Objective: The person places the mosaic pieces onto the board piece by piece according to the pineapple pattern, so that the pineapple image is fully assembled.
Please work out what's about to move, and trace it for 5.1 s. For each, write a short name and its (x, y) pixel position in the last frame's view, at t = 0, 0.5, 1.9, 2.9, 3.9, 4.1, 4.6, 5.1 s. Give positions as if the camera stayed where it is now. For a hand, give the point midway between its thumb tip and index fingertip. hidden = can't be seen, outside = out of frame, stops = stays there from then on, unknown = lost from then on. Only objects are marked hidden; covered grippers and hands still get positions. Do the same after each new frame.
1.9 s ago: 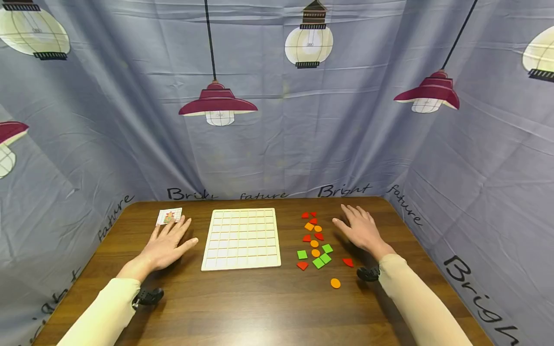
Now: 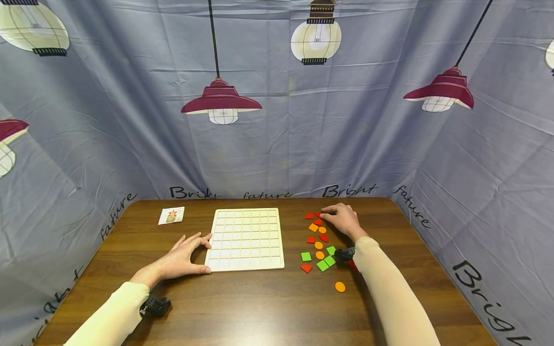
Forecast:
red triangle mosaic piece: (319, 215) (319, 214) (332, 221) (334, 221) (333, 221) (333, 221) (307, 212) (262, 217)
right hand: (327, 214) (326, 215) (339, 221) (341, 223) (341, 223) (340, 222) (315, 214) (269, 219)

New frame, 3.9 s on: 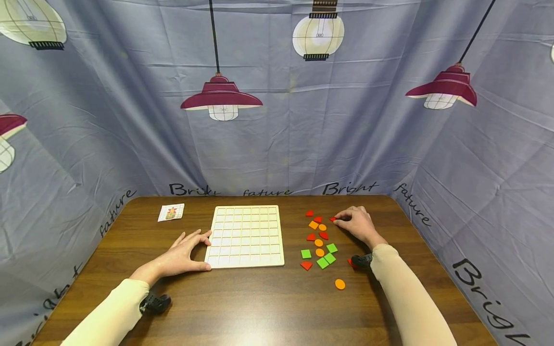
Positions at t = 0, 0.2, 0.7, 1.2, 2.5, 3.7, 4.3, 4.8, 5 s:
red triangle mosaic piece: (333, 219) (334, 219) (308, 210) (263, 215) (246, 219) stops
right hand: (341, 221) (341, 220) (315, 212) (270, 217) (252, 220) (293, 205) (325, 216) (323, 228) (322, 228)

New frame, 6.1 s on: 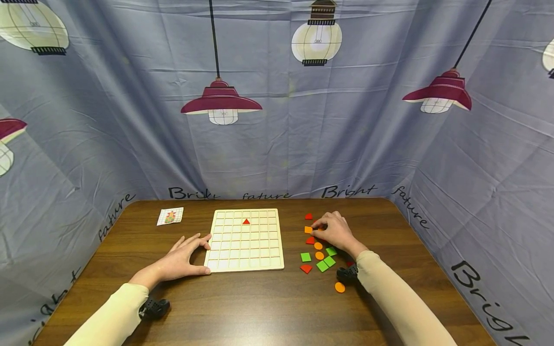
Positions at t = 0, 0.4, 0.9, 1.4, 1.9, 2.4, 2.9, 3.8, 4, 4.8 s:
orange square mosaic piece: (308, 230) (308, 230) (301, 227) (271, 225) (249, 227) stops
right hand: (316, 232) (316, 232) (309, 230) (278, 227) (257, 228) (254, 228) (254, 228) (257, 227) (264, 224) (299, 218)

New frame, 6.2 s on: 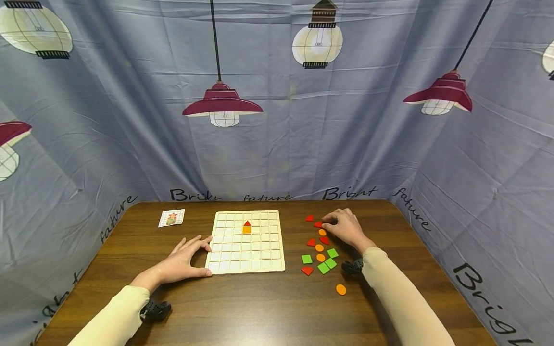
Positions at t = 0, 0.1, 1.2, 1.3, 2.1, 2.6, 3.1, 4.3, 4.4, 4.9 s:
red quarter-circle mosaic piece: (319, 225) (318, 225) (326, 222) (331, 223) (340, 225) stops
right hand: (328, 224) (328, 224) (334, 223) (338, 223) (346, 225) (344, 227) (346, 228) (348, 230) (348, 230) (343, 229)

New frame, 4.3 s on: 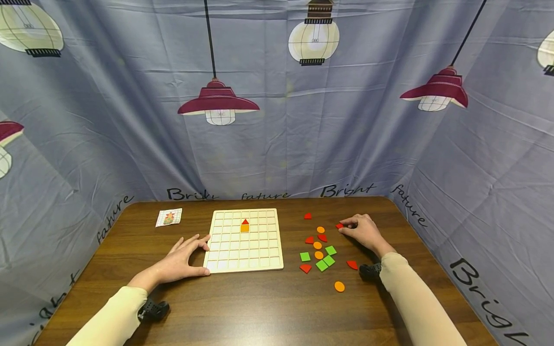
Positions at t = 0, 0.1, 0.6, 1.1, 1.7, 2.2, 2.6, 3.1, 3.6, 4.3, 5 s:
red quarter-circle mosaic piece: (339, 226) (339, 226) (335, 225) (300, 221) (259, 228) (254, 226) stops
right hand: (346, 228) (346, 227) (341, 226) (306, 223) (264, 229) (258, 227) (258, 229) (259, 228) (262, 226) (304, 220) (315, 216)

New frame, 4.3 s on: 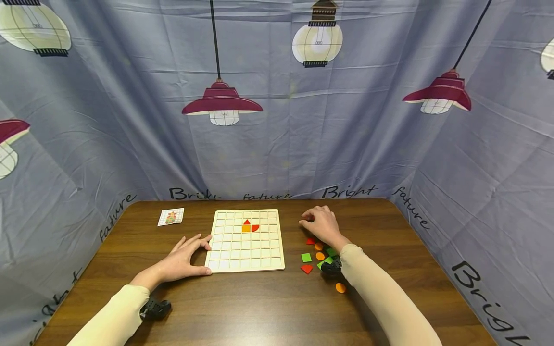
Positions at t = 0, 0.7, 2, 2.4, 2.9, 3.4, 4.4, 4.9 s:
red quarter-circle mosaic piece: (310, 217) (310, 216) (310, 220) (310, 220) (309, 221) (307, 220) (245, 227) (237, 228)
right hand: (306, 221) (316, 217) (316, 222) (318, 222) (317, 223) (314, 223) (253, 229) (244, 231)

